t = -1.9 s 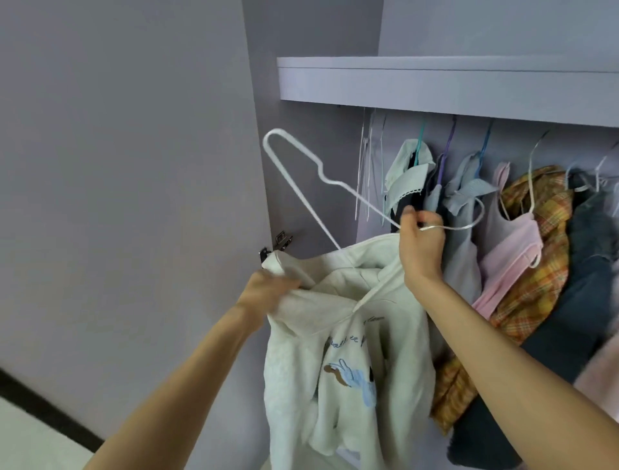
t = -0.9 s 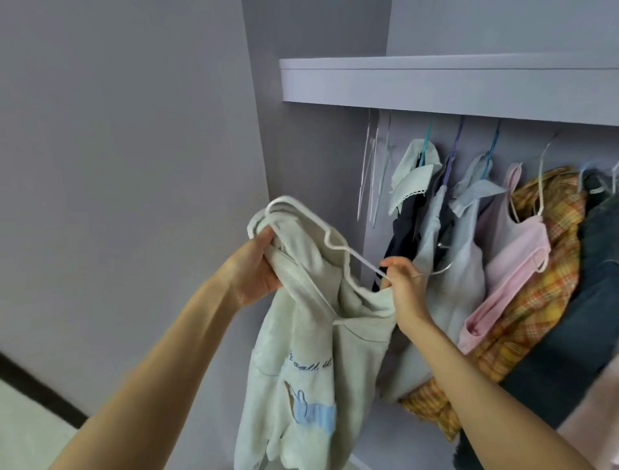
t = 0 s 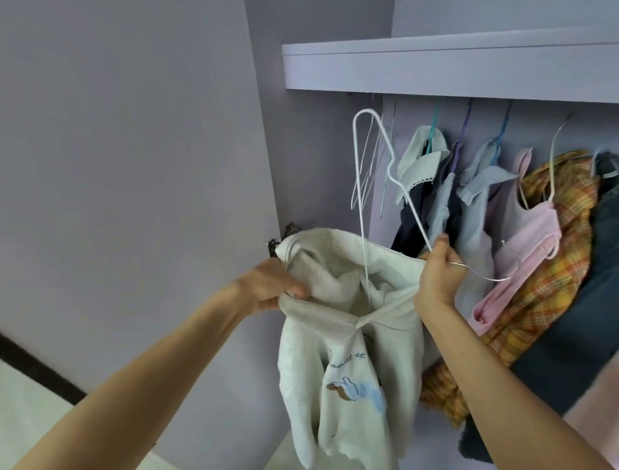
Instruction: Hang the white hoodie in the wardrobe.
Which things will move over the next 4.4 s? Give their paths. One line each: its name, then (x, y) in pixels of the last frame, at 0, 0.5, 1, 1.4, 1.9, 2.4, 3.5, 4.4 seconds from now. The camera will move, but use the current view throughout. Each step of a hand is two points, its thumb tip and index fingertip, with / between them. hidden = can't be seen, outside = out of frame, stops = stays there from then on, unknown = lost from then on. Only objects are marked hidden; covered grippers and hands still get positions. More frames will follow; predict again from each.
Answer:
white hoodie with blue print: (350, 349) (331, 342) (312, 354) (309, 349) (316, 352) (340, 367) (326, 371) (306, 367)
white wire hanger: (411, 218) (378, 265) (358, 286) (359, 307) (368, 299) (405, 317) (409, 323) (383, 346)
left hand: (307, 296)/(306, 288) (292, 217)/(304, 224) (259, 230)/(259, 234) (281, 233)/(283, 236) (273, 229)/(272, 243) (283, 251)/(280, 265) (280, 248)/(277, 268) (263, 244)/(262, 253)
right hand: (441, 233)/(428, 255) (398, 267)/(401, 273) (375, 267)/(380, 292) (380, 295)/(395, 317) (345, 275)/(327, 264) (359, 345)/(334, 302) (327, 326)/(297, 278) (303, 312)/(307, 317)

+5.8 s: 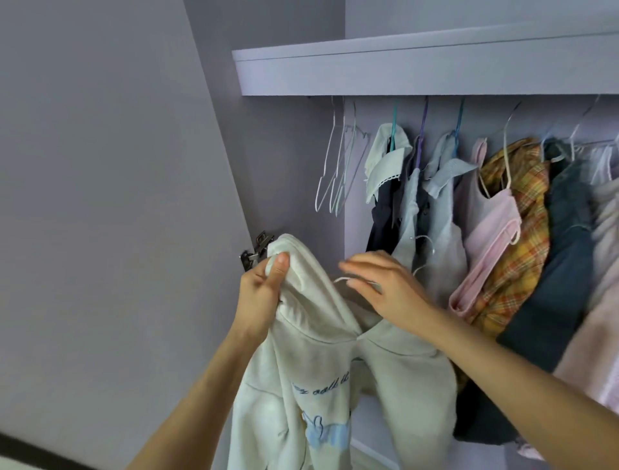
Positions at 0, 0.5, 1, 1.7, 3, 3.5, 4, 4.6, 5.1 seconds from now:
white hoodie with blue print: (334, 373) (319, 362) (337, 325) (326, 338) (325, 324) (320, 330) (326, 330) (323, 314) (325, 315)
white wire hanger: (387, 285) (369, 280) (363, 237) (354, 231) (365, 224) (376, 230) (388, 231) (389, 220) (390, 222)
left hand: (287, 254)/(274, 289) (254, 246)/(255, 281) (193, 227)/(190, 262) (232, 232)/(232, 263) (240, 280)/(245, 285) (230, 260)/(243, 263) (250, 253)/(246, 251) (225, 227)/(236, 230) (248, 211)/(264, 202)
right hand: (347, 279)/(343, 270) (381, 265)/(369, 275) (377, 215)/(375, 219) (368, 209)/(355, 209) (383, 204)/(373, 201) (391, 216)/(377, 218) (405, 218)/(391, 220) (408, 202)/(393, 204) (407, 210)/(392, 210)

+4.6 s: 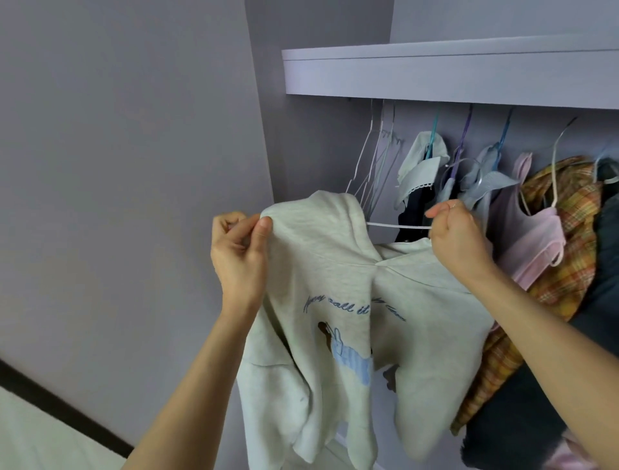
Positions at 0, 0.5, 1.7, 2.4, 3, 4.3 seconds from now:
white hoodie with blue print: (348, 315) (351, 316) (360, 374) (346, 371) (399, 393) (371, 245)
white wire hanger: (424, 228) (423, 230) (399, 280) (359, 279) (386, 277) (402, 122)
left hand: (262, 219)/(273, 222) (287, 205)/(303, 198) (312, 280)/(318, 280) (304, 295)/(286, 311) (338, 273)/(329, 246) (335, 131)/(340, 64)
right hand: (446, 211)/(429, 212) (443, 219)/(427, 218) (407, 259)/(399, 260) (432, 298)/(430, 293) (428, 336)/(439, 343) (397, 168)/(403, 164)

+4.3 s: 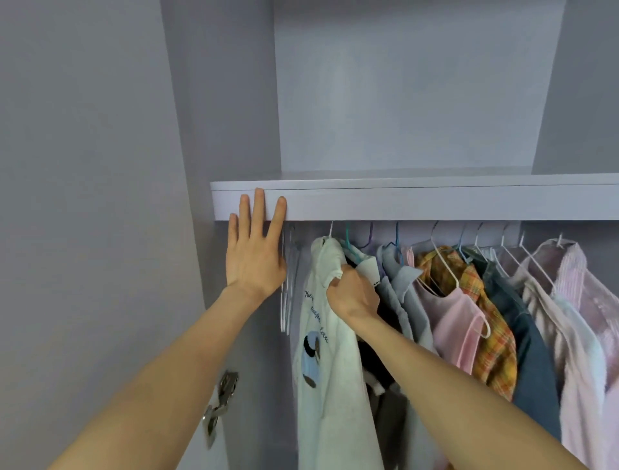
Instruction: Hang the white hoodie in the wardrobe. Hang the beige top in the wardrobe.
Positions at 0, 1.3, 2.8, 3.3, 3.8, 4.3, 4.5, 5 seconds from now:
white hoodie with blue print: (334, 363) (363, 384) hidden hidden hidden hidden hidden hidden
white wire hanger: (331, 235) (357, 245) hidden hidden hidden hidden hidden hidden
left hand: (274, 250)/(276, 193) (282, 274)/(281, 217) unknown
right hand: (338, 277)/(339, 271) (364, 308)/(370, 292) unknown

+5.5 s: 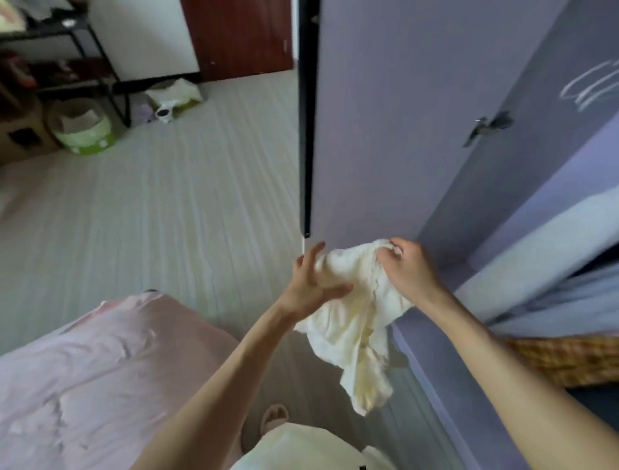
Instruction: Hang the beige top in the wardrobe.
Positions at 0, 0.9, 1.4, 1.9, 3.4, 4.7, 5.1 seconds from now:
beige short-sleeved top: (358, 310) (474, 262) (490, 180) (513, 160) (465, 219) (495, 206) (435, 180)
light blue hanger: hidden outside outside outside (614, 236) (572, 163) (500, 162)
left hand: (352, 287)/(326, 244) (444, 194)/(445, 204) (531, 91)/(540, 88) (522, 95)/(532, 92) (484, 170)/(504, 169) (422, 147)/(433, 148) (492, 107)/(498, 117)
right hand: (381, 249)/(395, 261) outside outside outside outside outside/(605, 157) (514, 153)/(504, 148)

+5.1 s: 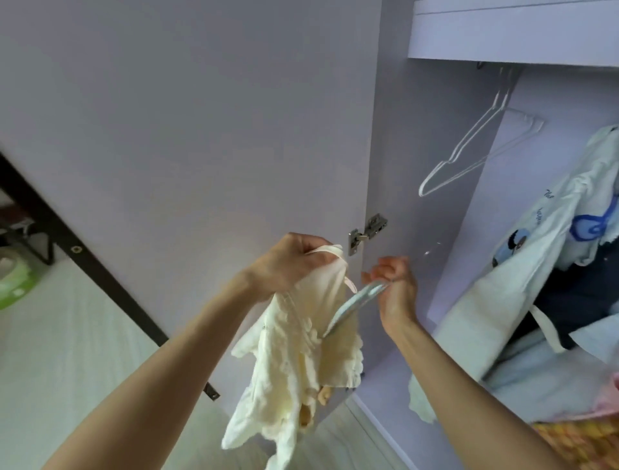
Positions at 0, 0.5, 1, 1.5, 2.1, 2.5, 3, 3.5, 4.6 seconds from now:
beige short-sleeved top: (295, 354) (308, 358) (352, 328) (330, 354) (349, 372) (309, 386) (262, 442) outside outside
light blue hanger: (372, 291) (367, 274) (410, 275) (419, 279) (396, 284) (355, 323) (289, 377) (243, 401) (425, 377)
left hand: (335, 252)/(340, 266) (245, 279)/(258, 269) (282, 302)/(288, 292) (279, 276)/(285, 258) (315, 295)/(301, 267) (288, 329)/(286, 330) (225, 403)/(226, 406) outside/(182, 465) (234, 411)/(219, 367)
right hand: (392, 262)/(379, 264) (420, 226)/(394, 235) (463, 227)/(445, 231) (462, 245)/(443, 250) (413, 240)/(394, 252) (371, 323)/(376, 300) (360, 367)/(357, 360) (341, 389)/(337, 395) (511, 399)/(508, 408)

